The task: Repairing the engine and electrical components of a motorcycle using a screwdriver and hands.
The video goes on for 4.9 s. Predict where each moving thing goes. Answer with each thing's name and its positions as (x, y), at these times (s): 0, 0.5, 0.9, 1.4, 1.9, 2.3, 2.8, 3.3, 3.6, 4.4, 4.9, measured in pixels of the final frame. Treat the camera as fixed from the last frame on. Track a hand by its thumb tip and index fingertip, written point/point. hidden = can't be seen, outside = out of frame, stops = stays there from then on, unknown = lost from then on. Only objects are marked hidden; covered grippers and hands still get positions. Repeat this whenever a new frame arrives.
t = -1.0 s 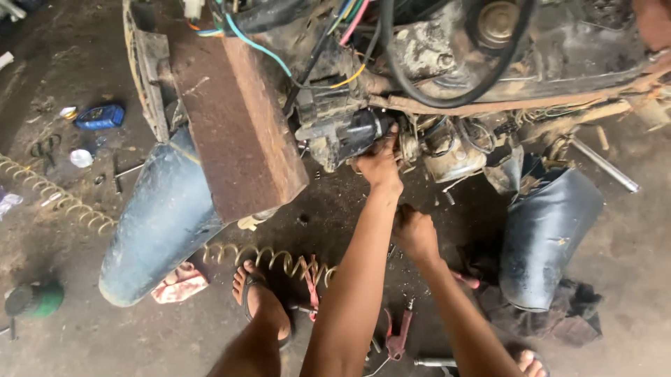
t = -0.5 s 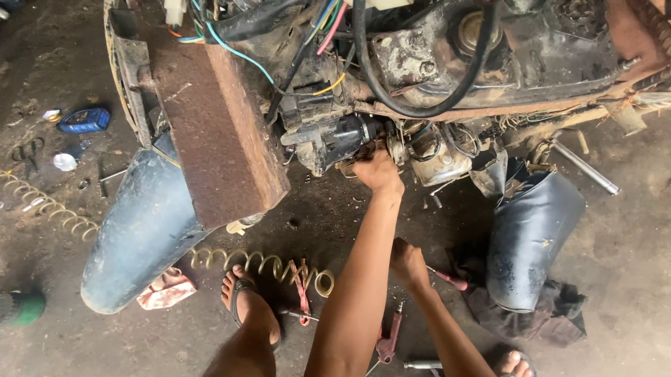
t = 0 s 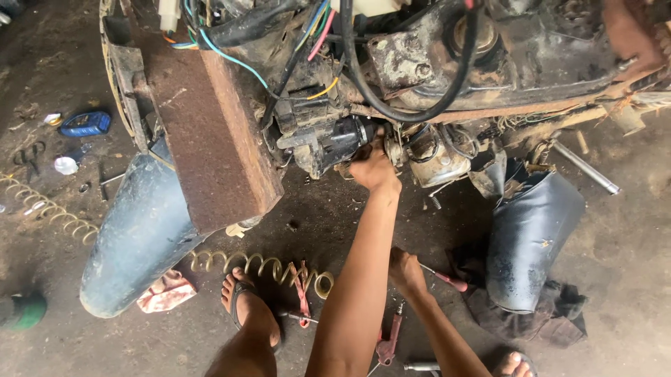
left hand: (388, 135)/(380, 142) (386, 139)/(379, 145) (384, 144)/(381, 145) (390, 148)/(394, 152) (396, 145)/(399, 141) (396, 148)/(401, 144) (398, 140)/(402, 141) (400, 139)/(404, 143) (392, 148)/(401, 146) (402, 160)/(402, 152) (371, 248)/(362, 245)
right hand: (391, 262)/(391, 267) (390, 268)/(390, 271) (399, 290)/(397, 297) (402, 308)/(400, 308) (397, 298)/(399, 304) (399, 298)/(399, 306) (391, 298)/(393, 302) (393, 306)/(394, 303) (391, 295)/(395, 300) (396, 297)/(397, 303) (395, 285)/(397, 299)

